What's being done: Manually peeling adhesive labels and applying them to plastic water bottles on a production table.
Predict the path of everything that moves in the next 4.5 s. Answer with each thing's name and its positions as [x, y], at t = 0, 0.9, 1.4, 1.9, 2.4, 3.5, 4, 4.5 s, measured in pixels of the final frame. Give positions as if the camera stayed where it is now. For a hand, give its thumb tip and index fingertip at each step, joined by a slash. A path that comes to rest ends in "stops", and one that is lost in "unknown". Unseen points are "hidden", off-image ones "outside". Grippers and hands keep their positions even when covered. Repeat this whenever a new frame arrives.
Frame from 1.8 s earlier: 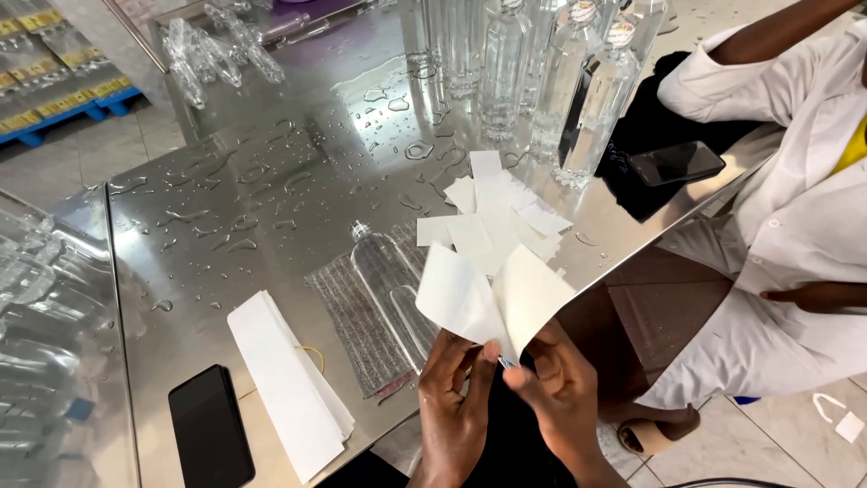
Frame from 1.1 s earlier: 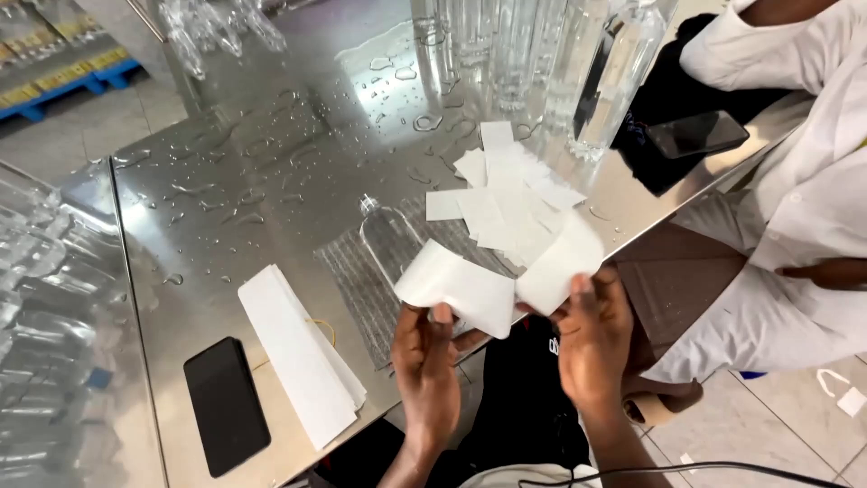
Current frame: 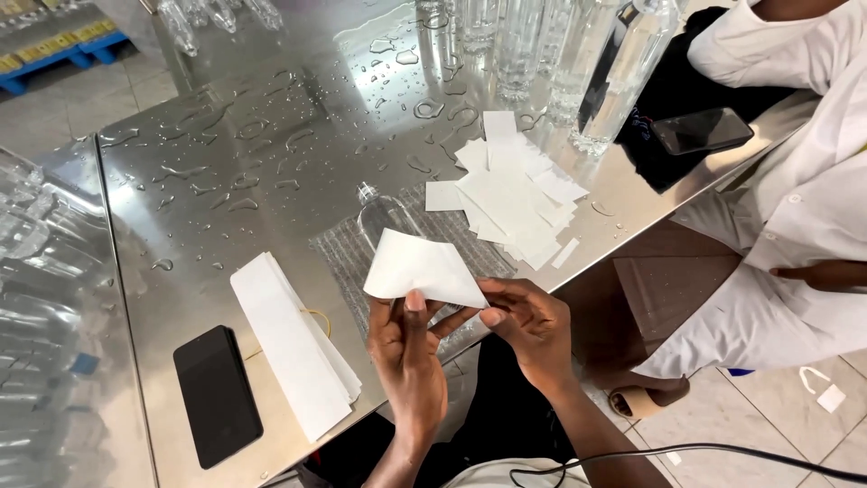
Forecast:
white and blue printed label: [420, 271] [339, 297] [271, 277] [471, 274] [463, 342] [427, 306] [443, 279] [401, 224]
small white backing paper piece: [465, 287] [520, 225] [509, 219] hidden hidden hidden hidden hidden
left hand: [413, 299]/[412, 265] [353, 338]/[270, 295] [308, 319]/[244, 290] [442, 334]/[463, 304] [445, 348]/[420, 270] [371, 318]/[415, 358] [355, 318]/[343, 290] [351, 252]/[348, 255]
right hand: [485, 314]/[483, 285] [539, 221]/[530, 216] [492, 214]/[485, 199] [493, 306]/[489, 259] [476, 320]/[480, 327] [478, 333]/[468, 303] [513, 276]/[516, 251] [428, 202]/[442, 178]

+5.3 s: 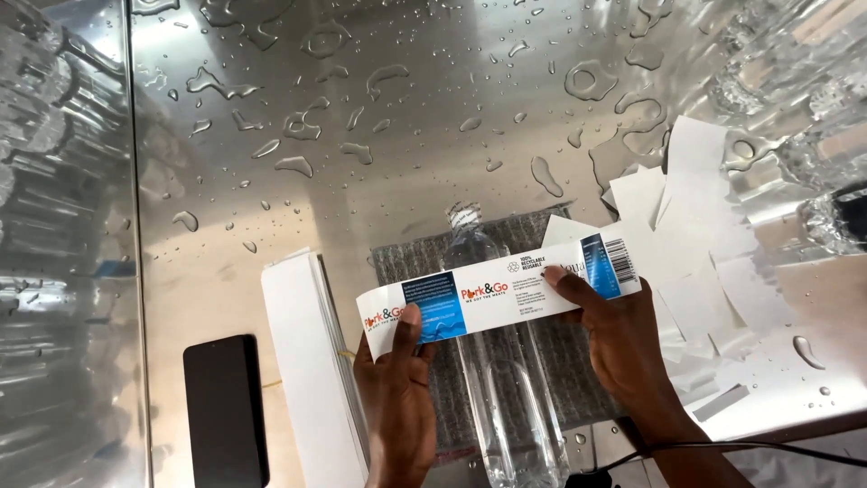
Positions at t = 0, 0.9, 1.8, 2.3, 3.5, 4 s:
clear plastic water bottle: [504, 363] [504, 363] [574, 461] [546, 439] [528, 464] [512, 423]
white and blue printed label: [496, 291] [496, 292] [605, 459] [563, 473] outside [510, 473]
left hand: [413, 316]/[400, 301] [423, 312]/[420, 335] [464, 455]/[427, 447] outside/[409, 471] outside/[346, 483] [532, 473]/[483, 389]
right hand: [553, 273]/[570, 252] [523, 282]/[539, 280] [706, 421]/[715, 402] [640, 416]/[666, 383] [668, 484]/[687, 393] outside

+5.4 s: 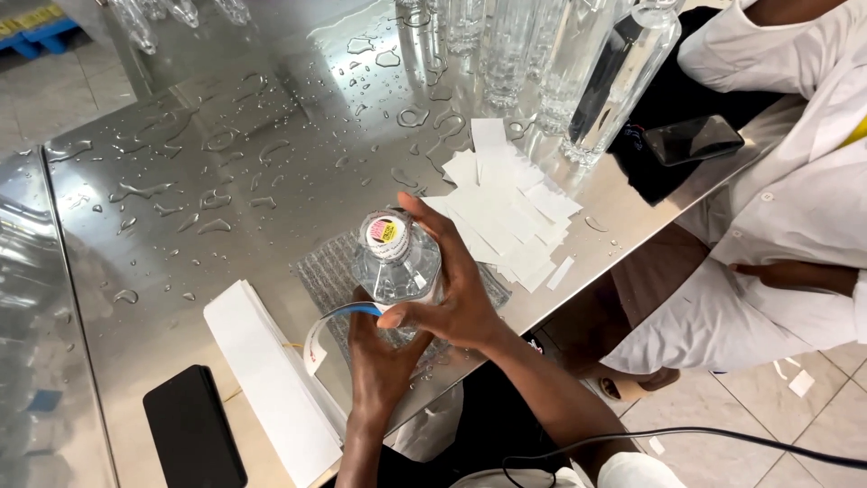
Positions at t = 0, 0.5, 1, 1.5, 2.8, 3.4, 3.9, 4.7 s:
clear plastic water bottle: [401, 275] [400, 275] [408, 272] [384, 328] [416, 410] [418, 413] [427, 412] [415, 300]
white and blue printed label: [379, 312] [394, 309] [406, 303] [410, 348] [438, 382] [437, 384] [425, 387] [415, 314]
left hand: [430, 324]/[358, 286] [430, 327]/[369, 279] [412, 346]/[359, 304] [425, 397]/[332, 366] [396, 487]/[411, 396] outside/[433, 392] outside/[429, 321] [451, 356]/[374, 274]
right hand: [384, 320]/[408, 202] [404, 327]/[393, 213] [415, 338]/[408, 248] [420, 400]/[428, 298] [421, 386]/[437, 342] [418, 409]/[420, 342] [416, 401]/[416, 334] [415, 364]/[424, 283]

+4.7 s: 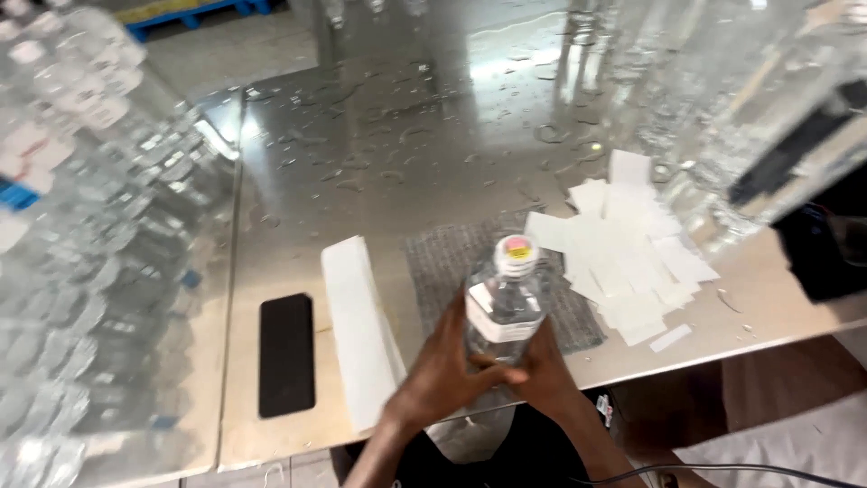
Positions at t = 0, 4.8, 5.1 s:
right hand: [484, 369]/[516, 297] [579, 306]/[580, 287] [579, 306]/[580, 290]

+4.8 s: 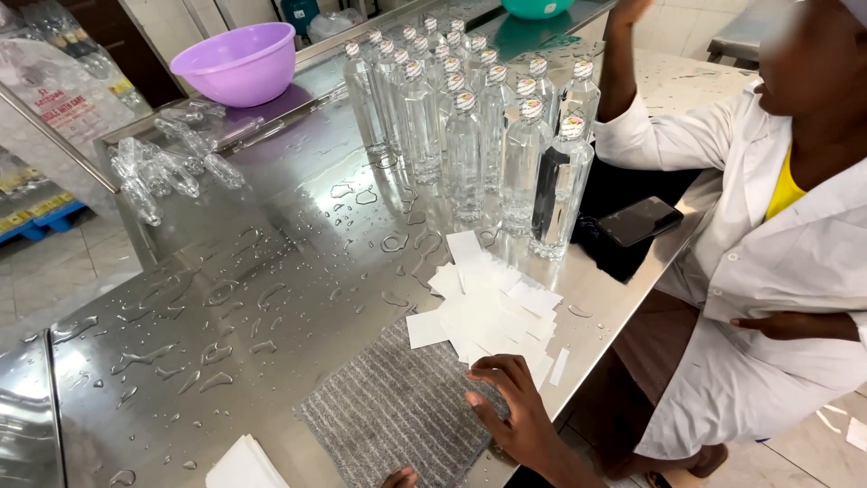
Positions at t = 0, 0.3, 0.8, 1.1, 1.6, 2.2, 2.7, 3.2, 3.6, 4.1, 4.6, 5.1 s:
clear plastic water bottle: [463, 160] [463, 160] [463, 160] [463, 160] [463, 160] [433, 214] [412, 397] [414, 423] [399, 435] [391, 441] [403, 428] [380, 443]
right hand: [471, 396]/[465, 378] [472, 397]/[466, 380] [472, 396]/[466, 379] [468, 392]/[459, 373] [445, 153]/[493, 115] [410, 221]/[439, 169] [373, 393]/[395, 304] [352, 401]/[376, 342] [340, 400]/[368, 332] [368, 434]/[381, 373] [381, 431]/[377, 359] [355, 451]/[355, 369]

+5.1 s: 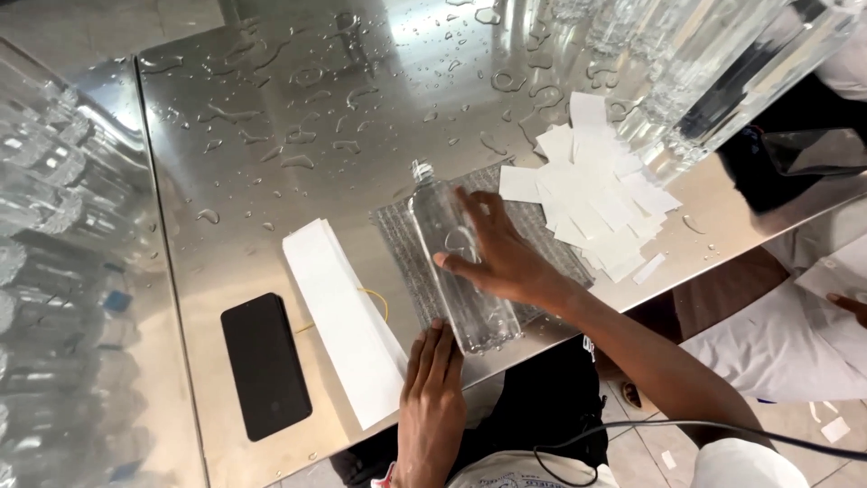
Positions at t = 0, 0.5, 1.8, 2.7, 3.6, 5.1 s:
clear plastic water bottle: [461, 264] [485, 263] stops
white-backed label strip: hidden hidden [440, 362] [502, 372] [527, 367] [585, 293]
left hand: [438, 376]/[456, 332] [431, 378]/[452, 339] outside [497, 397]/[497, 358] [471, 367]/[484, 315] [611, 350]/[610, 325]
right hand: [440, 261]/[455, 187] [461, 255]/[470, 187] [427, 369]/[410, 374] [507, 379]/[529, 400] [564, 388]/[538, 336] [627, 388]/[635, 328]

